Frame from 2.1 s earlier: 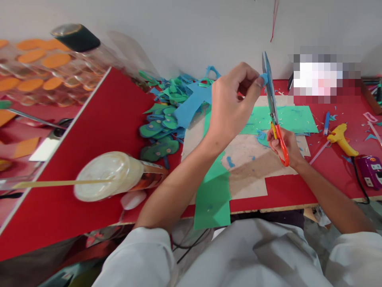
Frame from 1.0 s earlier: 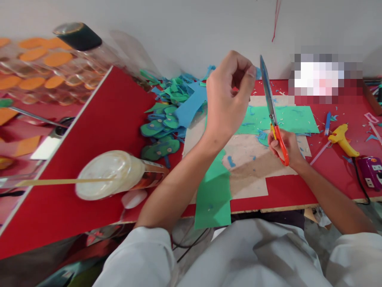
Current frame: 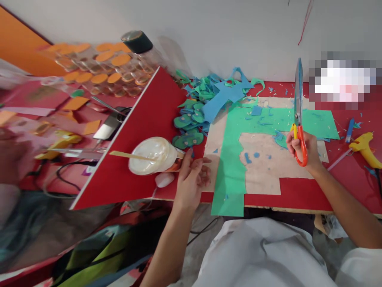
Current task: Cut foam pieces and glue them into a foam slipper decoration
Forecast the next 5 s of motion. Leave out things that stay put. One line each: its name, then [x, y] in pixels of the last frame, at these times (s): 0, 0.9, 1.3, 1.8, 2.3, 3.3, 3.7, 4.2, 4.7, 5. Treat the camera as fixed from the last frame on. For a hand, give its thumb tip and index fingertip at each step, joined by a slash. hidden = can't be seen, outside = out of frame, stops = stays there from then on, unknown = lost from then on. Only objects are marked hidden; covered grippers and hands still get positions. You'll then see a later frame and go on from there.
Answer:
scissors with orange and yellow handles: [298, 121] [295, 122] [299, 122] [303, 163] [299, 160] stops
small blue foam disc: [257, 155] [257, 155] [257, 155] [257, 155] [257, 155] [257, 155] [255, 154] [268, 144] [280, 135] [279, 138]
left hand: [205, 162]/[193, 147] [200, 162]/[191, 151] [200, 163]/[190, 150] [197, 162]/[189, 150] [200, 164]/[189, 150] stops
right hand: [291, 138]/[288, 145] [289, 137]/[288, 144] [289, 139]/[299, 140] [313, 174]/[315, 164] [296, 143]/[295, 138] [301, 124]/[292, 121] [257, 155]/[255, 155] [262, 152]/[256, 158] [285, 138]/[282, 140] [285, 137]/[284, 137]

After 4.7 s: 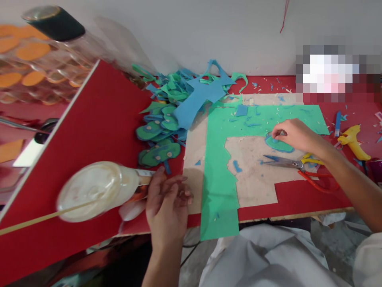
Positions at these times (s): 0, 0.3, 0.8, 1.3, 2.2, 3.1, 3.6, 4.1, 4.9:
left hand: [180, 183]/[166, 167] [182, 182]/[167, 167] [180, 182]/[167, 167] [181, 183]/[167, 167] [181, 182]/[167, 166] [171, 186]/[171, 171] [178, 190]/[152, 172] [231, 129]/[237, 121] [237, 117]/[240, 112]
right hand: [276, 137]/[273, 140] [276, 135]/[275, 136] [278, 147]/[274, 139] [272, 144]/[269, 141] [287, 138]/[271, 140] [288, 144]/[269, 144] [289, 143]/[269, 143] [281, 135]/[271, 134] [284, 134]/[275, 135]

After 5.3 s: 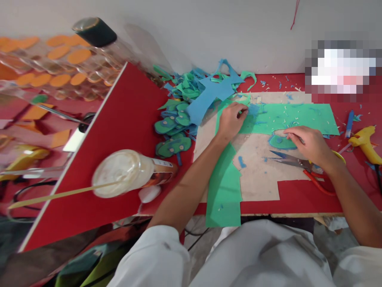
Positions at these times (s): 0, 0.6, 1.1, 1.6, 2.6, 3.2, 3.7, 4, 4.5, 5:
scissors with orange and yellow handles: [300, 163] [300, 163] [300, 163] [301, 164] [273, 111] [299, 117] [300, 114] [294, 124] [290, 128] [289, 129]
blue foam square: [252, 109] [245, 103] [237, 98] [244, 102] [247, 102] [260, 110] [288, 60] [277, 74] [283, 74] [289, 81]
left hand: [244, 112]/[249, 111] [245, 106]/[241, 107] [239, 99]/[231, 106] [245, 105]/[239, 109] [248, 106]/[246, 110] [262, 110]/[251, 119] [281, 67]/[269, 75] [278, 77]/[262, 96] [279, 84]/[269, 98] [284, 92]/[272, 107]
right hand: [289, 135]/[281, 134] [302, 126]/[293, 126] [329, 173]/[317, 158] [329, 177]/[321, 160] [278, 140]/[276, 135] [313, 133]/[283, 137] [308, 141]/[280, 134] [297, 141]/[278, 147] [288, 148]/[276, 148] [285, 149]/[275, 147]

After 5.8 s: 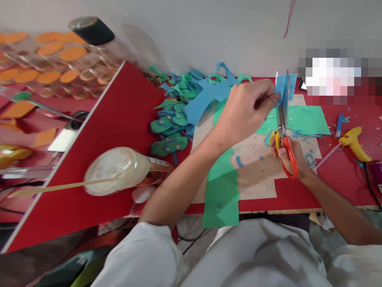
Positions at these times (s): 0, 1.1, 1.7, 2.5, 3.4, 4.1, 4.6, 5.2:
scissors with orange and yellow handles: [282, 129] [289, 125] [300, 122] [287, 125] [283, 128] stops
blue foam square: [285, 88] [247, 132] [256, 118] [273, 89] [273, 88] [266, 80] [269, 77] [269, 75]
thin blue foam strip: hidden [260, 97] [253, 107] hidden hidden hidden hidden hidden
left hand: [279, 96]/[263, 109] [255, 105]/[246, 110] [242, 131]/[249, 132] [274, 92]/[266, 100] [277, 87]/[260, 102] [290, 72]/[258, 94] [284, 80]/[255, 96] [286, 75]/[256, 95]
right hand: [278, 149]/[271, 149] [283, 142]/[275, 149] [299, 135]/[284, 144] [289, 150]/[274, 146] [283, 154]/[275, 150] [279, 153]/[277, 153] stops

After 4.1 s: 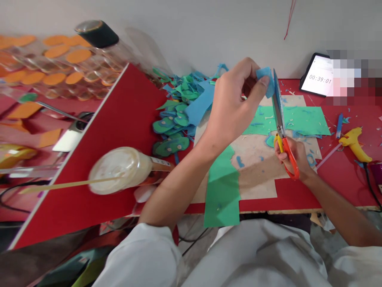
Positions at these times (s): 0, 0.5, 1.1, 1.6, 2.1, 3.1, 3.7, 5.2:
blue foam square: [266, 81] [270, 78] [269, 76] [269, 73] [274, 81] [281, 88] [276, 85] [267, 77]
left hand: [290, 73]/[258, 95] [284, 81]/[255, 97] [286, 76]/[256, 96] [280, 70]/[255, 91] [286, 84]/[260, 98] [283, 92]/[268, 99] [272, 88]/[263, 98] [279, 65]/[256, 91]

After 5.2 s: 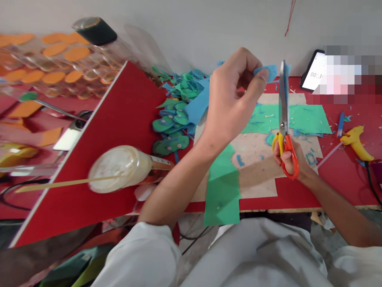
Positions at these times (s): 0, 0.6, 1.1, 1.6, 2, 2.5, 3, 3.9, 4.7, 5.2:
blue foam square: [267, 73] [274, 87] [272, 88] [271, 89] [271, 90] [269, 85] [272, 81] [272, 77] stops
left hand: [280, 61]/[256, 88] [278, 87]/[265, 97] [271, 90]/[264, 97] [267, 91]/[261, 97] [268, 92]/[261, 97] [275, 84]/[258, 95] [274, 87]/[262, 95] [270, 86]/[260, 95] [283, 75]/[261, 92] [276, 79]/[258, 92]

